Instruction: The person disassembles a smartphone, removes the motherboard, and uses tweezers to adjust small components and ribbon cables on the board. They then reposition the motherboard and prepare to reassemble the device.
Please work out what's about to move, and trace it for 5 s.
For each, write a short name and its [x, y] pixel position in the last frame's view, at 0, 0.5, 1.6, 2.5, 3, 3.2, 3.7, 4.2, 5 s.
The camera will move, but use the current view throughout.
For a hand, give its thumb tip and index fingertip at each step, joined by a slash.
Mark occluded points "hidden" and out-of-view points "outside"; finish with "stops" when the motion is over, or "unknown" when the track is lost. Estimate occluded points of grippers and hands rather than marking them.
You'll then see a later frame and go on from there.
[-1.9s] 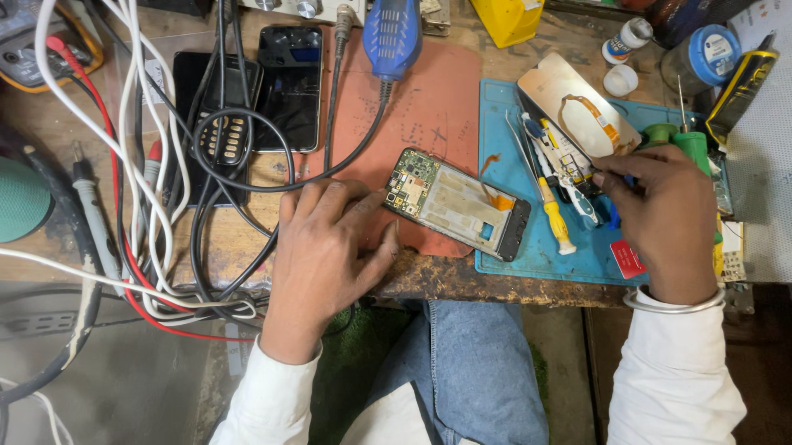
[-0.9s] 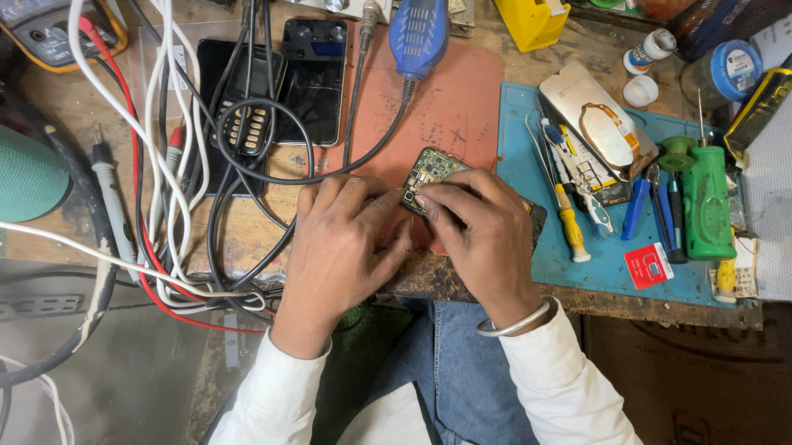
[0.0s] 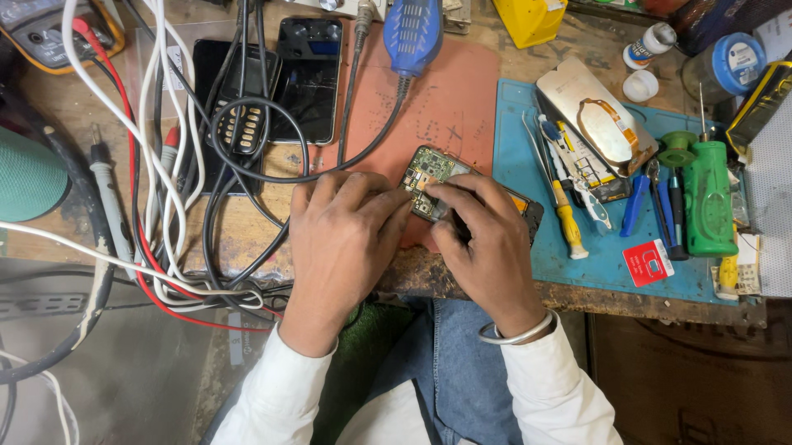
curved metal tweezers: [538, 152] [538, 152] [542, 165] [574, 190] [600, 209] [590, 202] [501, 230] [490, 216] [487, 223]
tiny phone camera module: [412, 209] [411, 216] [407, 208] [400, 202] [405, 201] [408, 200] [421, 193] [427, 187] [430, 188]
left hand: [405, 206]/[402, 193] [404, 228]/[397, 203] [399, 222]/[391, 207] [393, 214]/[380, 198] [398, 212]/[390, 194] [403, 209]/[395, 192] [414, 207]/[410, 192] [428, 203]/[416, 183] [418, 197]/[416, 182]
right hand: [444, 216]/[434, 186] [450, 218]/[439, 184] [538, 183]/[556, 173] [563, 204]/[600, 209] [605, 214]/[613, 187] [598, 219]/[603, 184] [480, 231]/[498, 209] [470, 218]/[488, 197] [463, 227]/[480, 204]

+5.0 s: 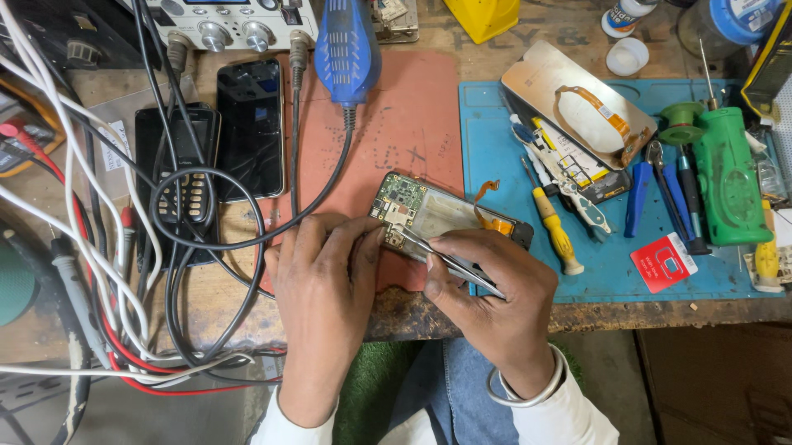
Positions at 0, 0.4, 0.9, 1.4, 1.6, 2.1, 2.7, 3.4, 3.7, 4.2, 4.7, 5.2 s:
opened smartphone with exposed motherboard: [448, 224] [447, 223] [448, 222] [447, 222] [447, 222] [447, 223] [446, 223] [448, 225] [447, 233] [437, 238] [431, 261] [430, 260]
curved metal tweezers: [449, 262] [447, 259] [447, 259] [443, 261] [443, 263] [440, 261] [439, 264] [462, 283] [596, 229] [539, 198] stops
left hand: [376, 239]/[371, 223] [380, 246]/[370, 226] [382, 243]/[372, 227] [382, 244]/[372, 228] [380, 245]/[372, 226] [391, 262]/[367, 222] [384, 263]/[373, 223] [381, 260]/[373, 227] [401, 264]/[378, 213] [404, 251]/[386, 215] [393, 245]/[385, 223] [395, 247]/[385, 221]
right hand: [429, 265]/[441, 240] [431, 258]/[439, 238] [426, 258]/[434, 235] [423, 262]/[426, 240] [419, 268]/[426, 243] [420, 264]/[426, 239] [421, 266]/[427, 243] [450, 280]/[464, 257] [576, 238]/[575, 212] [455, 289]/[477, 227] [485, 304]/[474, 274] [432, 270]/[433, 228]

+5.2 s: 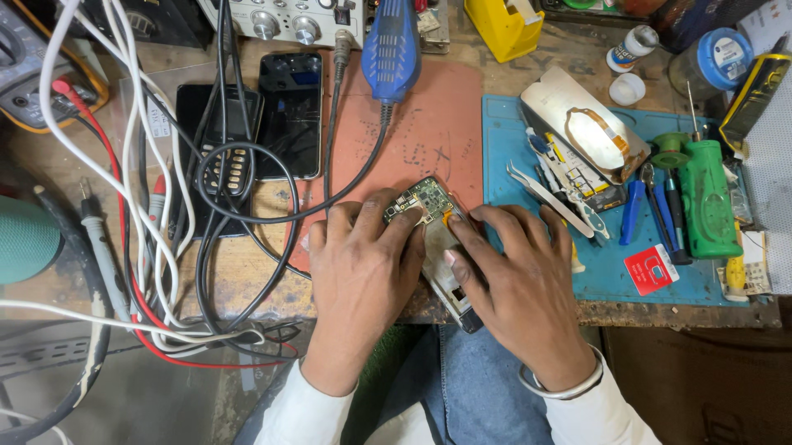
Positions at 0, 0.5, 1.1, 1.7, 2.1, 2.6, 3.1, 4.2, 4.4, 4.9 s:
right hand: [455, 258]/[457, 220] [453, 237]/[455, 208] [452, 237]/[450, 208] [452, 241]/[450, 208] [446, 245]/[449, 213] [529, 318]/[521, 269] [505, 285]/[484, 236] [456, 208]/[445, 186] stops

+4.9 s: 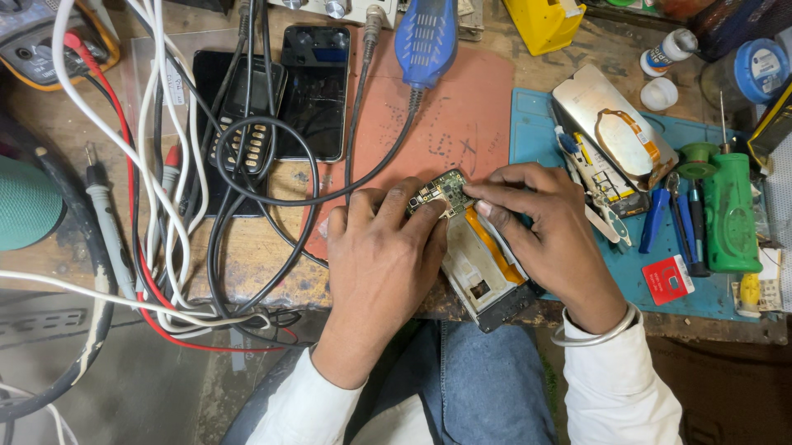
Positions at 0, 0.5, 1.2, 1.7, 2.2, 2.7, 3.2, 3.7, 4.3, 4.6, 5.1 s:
curved metal tweezers: [588, 211] [588, 211] [563, 208] [595, 217] [620, 204] [572, 183] [557, 175] [538, 171] [540, 170] [540, 170] [550, 176]
thin metal side button strip: hidden hidden [496, 198] [496, 198] [496, 198] [496, 198] [488, 197] [478, 204] [477, 204] [478, 204] hidden
left hand: [440, 230]/[435, 200] [441, 228]/[436, 200] [442, 227]/[439, 203] [442, 228]/[438, 200] [443, 231]/[433, 208] [445, 234]/[435, 214] [444, 233]/[434, 212] [444, 238]/[456, 190] [444, 237]/[459, 188] stops
right hand: [481, 209]/[469, 185] [514, 222]/[478, 192] [550, 218]/[573, 201] [571, 220]/[591, 200] [591, 206]/[610, 189] [535, 193]/[559, 170] [523, 183]/[549, 164] [510, 180]/[538, 152] [506, 180]/[534, 153] [505, 180]/[534, 154] [501, 196]/[537, 165]

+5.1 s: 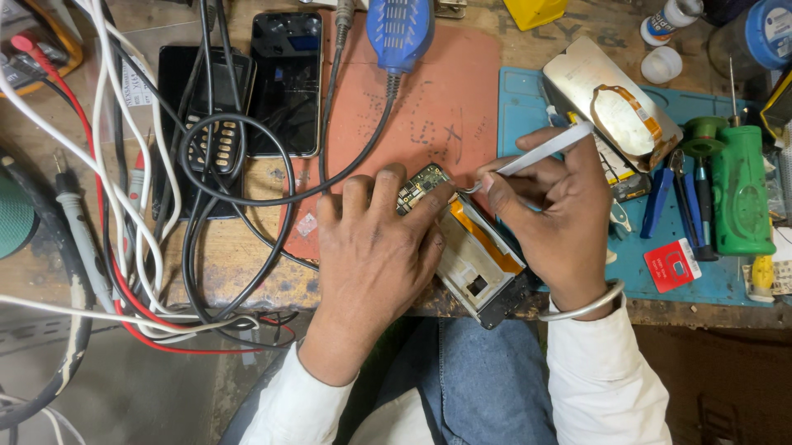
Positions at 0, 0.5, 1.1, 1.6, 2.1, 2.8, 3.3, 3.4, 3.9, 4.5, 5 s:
curved metal tweezers: [530, 158] [526, 164] [523, 164] [521, 163] [528, 143] [515, 136] [506, 124] [502, 125] [505, 124] [501, 118] [513, 123]
left hand: [435, 228]/[446, 180] [436, 229]/[447, 180] [435, 231]/[446, 181] [432, 229]/[443, 177] [433, 232]/[442, 188] [430, 225]/[432, 179] stops
right hand: [489, 181]/[525, 146] [483, 185]/[519, 152] [484, 186]/[517, 153] [484, 184]/[516, 150] [491, 167]/[507, 169] [470, 180]/[500, 149] [468, 175]/[480, 151] [466, 178]/[475, 151] [471, 174]/[472, 155] [469, 171]/[475, 149] [474, 172]/[481, 162]

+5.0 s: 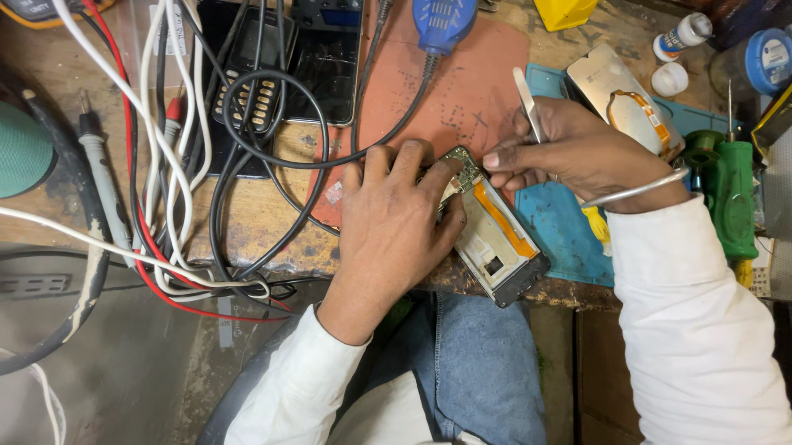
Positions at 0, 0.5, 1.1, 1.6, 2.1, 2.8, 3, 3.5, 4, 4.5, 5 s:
opened smartphone with exposed motherboard: [484, 226] [485, 226] [485, 226] [485, 228] [484, 227] [490, 229] [480, 229] [461, 200] stops
curved metal tweezers: [533, 117] [532, 114] [519, 111] [525, 115] [517, 110] [516, 132] [513, 121] stops
left hand: [457, 204]/[458, 157] [456, 203]/[454, 158] [454, 204]/[454, 160] [457, 201]/[457, 157] [457, 203]/[458, 158] [463, 208]/[454, 143] [467, 206]/[462, 132] [455, 190]/[415, 95] [448, 192]/[411, 100] [451, 191]/[413, 99] [451, 195]/[417, 102]
right hand: [494, 160]/[499, 152] [491, 160]/[501, 140] [488, 163]/[487, 155] [488, 163]/[490, 155] [488, 162]/[487, 151] [533, 154]/[542, 124] [509, 174]/[493, 155] [523, 156]/[502, 137] [513, 159]/[503, 150] [499, 166]/[499, 148] [508, 164]/[503, 139]

